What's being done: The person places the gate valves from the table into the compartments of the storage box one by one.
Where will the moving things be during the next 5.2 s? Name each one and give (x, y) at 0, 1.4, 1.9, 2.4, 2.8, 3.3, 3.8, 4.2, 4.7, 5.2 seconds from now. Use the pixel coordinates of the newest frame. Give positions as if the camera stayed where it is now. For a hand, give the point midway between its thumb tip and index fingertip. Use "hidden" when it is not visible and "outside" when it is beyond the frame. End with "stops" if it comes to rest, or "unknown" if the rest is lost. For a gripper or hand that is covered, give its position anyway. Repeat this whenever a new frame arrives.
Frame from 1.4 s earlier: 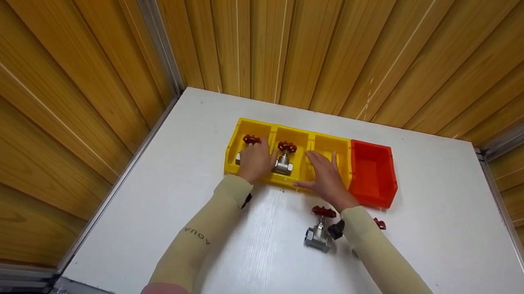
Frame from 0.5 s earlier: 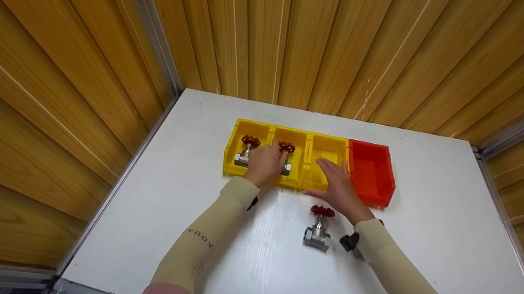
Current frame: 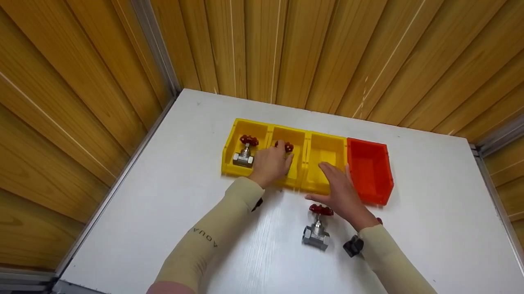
silver gate valve with red handwheel: (318, 226) (318, 226) (318, 226) (318, 226) (318, 226) (317, 226) (317, 225) (320, 221) (323, 216) (326, 207)
left hand: (291, 156) (305, 161) (308, 163) (311, 165) (312, 162) stops
right hand: (316, 182) (319, 209) (321, 223) (322, 229) (320, 228) (321, 227) (321, 226) (324, 223) (326, 218) (329, 209)

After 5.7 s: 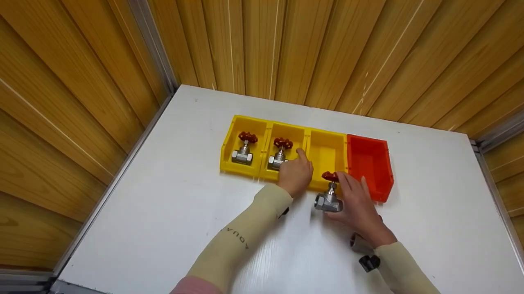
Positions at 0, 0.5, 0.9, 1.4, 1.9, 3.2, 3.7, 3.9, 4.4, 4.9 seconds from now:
silver gate valve with red handwheel: (330, 194) (331, 186) (330, 179) (329, 174) (328, 169) (328, 162) (327, 161) (326, 161) stops
right hand: (334, 195) (334, 187) (334, 181) (333, 175) (332, 170) (332, 164) (331, 162) (330, 163) (329, 162) (326, 162)

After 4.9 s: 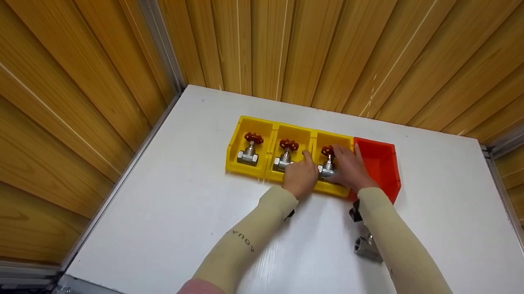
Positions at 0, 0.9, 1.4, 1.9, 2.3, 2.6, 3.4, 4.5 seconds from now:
left hand: (316, 161) (315, 160) (315, 160) (315, 161) (315, 161) (316, 161) (319, 160) (339, 170)
right hand: (332, 165) (329, 165) (330, 166) (328, 163) (332, 161) (334, 162) (343, 169) (366, 187)

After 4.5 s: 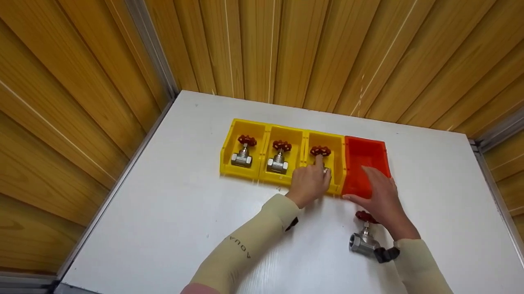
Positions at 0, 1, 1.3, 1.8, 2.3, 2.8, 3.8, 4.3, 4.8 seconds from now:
left hand: (331, 168) (337, 173) (339, 173) (344, 174) (347, 170) stops
right hand: (357, 184) (366, 206) (366, 215) (367, 230) (365, 234) (366, 234) (367, 233) (366, 232) (366, 227)

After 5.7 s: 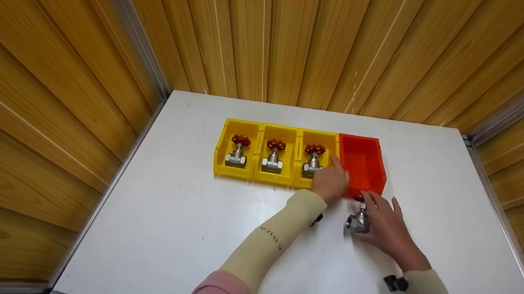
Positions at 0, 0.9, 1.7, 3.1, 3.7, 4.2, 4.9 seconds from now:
silver gate valve with red handwheel: (361, 215) (361, 202) (361, 191) (361, 175) (360, 170) (360, 166) (357, 166)
right hand: (363, 216) (365, 203) (363, 192) (362, 178) (363, 171) (362, 168) (359, 168)

